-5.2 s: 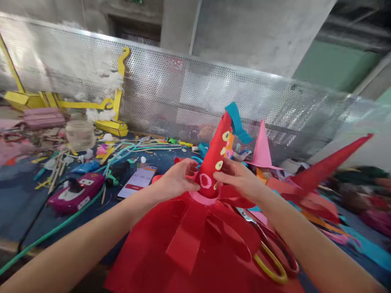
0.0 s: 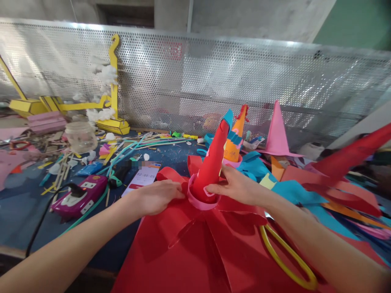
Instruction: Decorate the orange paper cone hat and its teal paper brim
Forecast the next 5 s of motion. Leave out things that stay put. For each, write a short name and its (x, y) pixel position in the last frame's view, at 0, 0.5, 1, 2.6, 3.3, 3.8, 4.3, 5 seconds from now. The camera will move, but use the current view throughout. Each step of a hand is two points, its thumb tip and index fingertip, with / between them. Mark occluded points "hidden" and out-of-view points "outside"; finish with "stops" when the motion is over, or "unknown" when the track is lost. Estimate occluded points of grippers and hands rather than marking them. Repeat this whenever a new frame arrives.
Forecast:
red paper cone hat with looped brim and teal streamer: (207, 179) (207, 178) (208, 178) (214, 180) (217, 181) (217, 181) (216, 183) (222, 185)
left hand: (170, 199)/(187, 205) (178, 191)/(185, 197) (172, 193)/(172, 202) (143, 198)/(146, 201) (157, 189)/(159, 192) unknown
right hand: (205, 187)/(203, 173) (205, 187)/(206, 179) (205, 186)/(206, 178) (216, 188)/(217, 161) (268, 234)/(255, 212) (286, 234)/(275, 235) (215, 180)/(211, 166) (237, 162)/(234, 172)

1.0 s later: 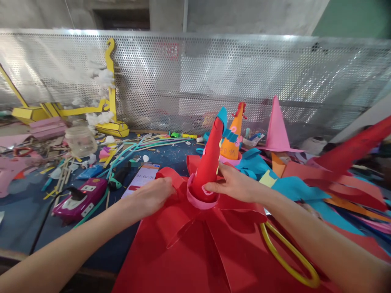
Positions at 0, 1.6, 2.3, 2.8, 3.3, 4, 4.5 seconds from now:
red paper cone hat with looped brim and teal streamer: (205, 177) (211, 179) (215, 180) (215, 180) (213, 181) (216, 183) (215, 184)
left hand: (171, 193)/(171, 202) (142, 199)/(145, 203) (156, 190)/(158, 193) unknown
right hand: (203, 185)/(204, 177) (214, 187)/(215, 160) (265, 232)/(252, 209) (282, 231)/(271, 232) (213, 179)/(209, 165) (231, 160)/(228, 170) (269, 176)/(257, 177)

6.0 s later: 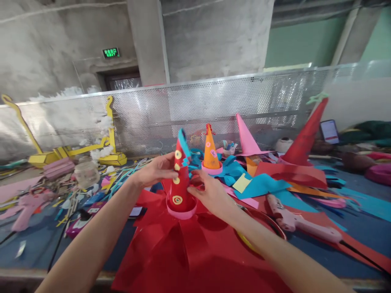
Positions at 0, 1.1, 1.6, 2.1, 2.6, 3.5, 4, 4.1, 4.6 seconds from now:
red paper cone hat with looped brim and teal streamer: (181, 190) (190, 180) (189, 181) (190, 182) (188, 185) (187, 186) (189, 186) (189, 184) (183, 192)
left hand: (181, 174)/(188, 157) (188, 160)/(191, 150) (190, 165)/(190, 155) (194, 158)/(191, 154) (190, 161)/(191, 157) (193, 188)/(188, 168) (192, 190)/(190, 169) (191, 189)/(190, 165) (187, 185)/(190, 165)
right hand: (190, 188)/(189, 174) (218, 175)/(215, 173) (215, 177)/(212, 175) (205, 172)/(199, 164) (195, 178)/(187, 159) (200, 195)/(187, 185) (194, 166)/(195, 166) (190, 163)/(193, 166) (186, 164)/(188, 169)

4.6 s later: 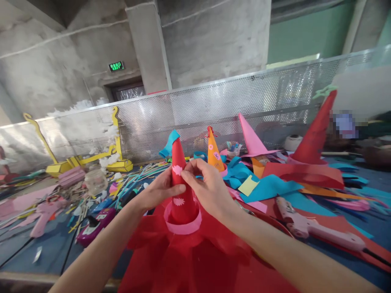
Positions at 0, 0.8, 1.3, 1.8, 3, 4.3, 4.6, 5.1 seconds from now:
red paper cone hat with looped brim and teal streamer: (181, 198) (184, 199) (186, 199) (186, 200) (177, 187) (182, 187) (185, 190) (185, 192)
left hand: (187, 190)/(190, 170) (178, 173)/(188, 170) (178, 173)/(186, 169) (178, 174)/(187, 168) (170, 164)/(178, 152) (173, 171)/(182, 157) (177, 177)/(185, 166) (187, 187)/(190, 173)
right hand: (184, 169)/(187, 174) (191, 190)/(186, 188) (196, 185)/(183, 175) (186, 173)/(186, 176) (226, 199)/(230, 214) (227, 187)/(228, 196) (222, 199)/(225, 209) (194, 198)/(189, 201)

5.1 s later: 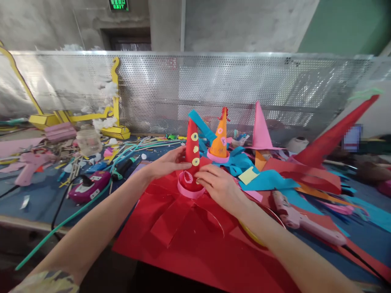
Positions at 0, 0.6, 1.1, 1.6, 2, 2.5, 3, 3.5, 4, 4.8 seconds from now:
red paper cone hat with looped brim and teal streamer: (192, 170) (191, 169) (191, 170) (192, 170) (191, 170) (193, 171) (189, 160) (199, 176) (198, 176) (196, 174)
left hand: (196, 166)/(200, 152) (193, 171)/(195, 152) (195, 180)/(195, 159) (194, 182)/(194, 158) (193, 182)/(194, 158) (196, 182)/(190, 155) (195, 169)/(187, 143) (197, 189)/(203, 165) (200, 186)/(200, 167) (198, 171)/(200, 166)
right hand: (200, 178)/(193, 179) (213, 169)/(210, 175) (197, 176)/(197, 180) (221, 178)/(220, 187) (194, 180)/(198, 183) (218, 180)/(214, 186) (219, 179)/(211, 183) (215, 184)/(212, 187) (203, 185)/(208, 190) (198, 167)/(207, 174)

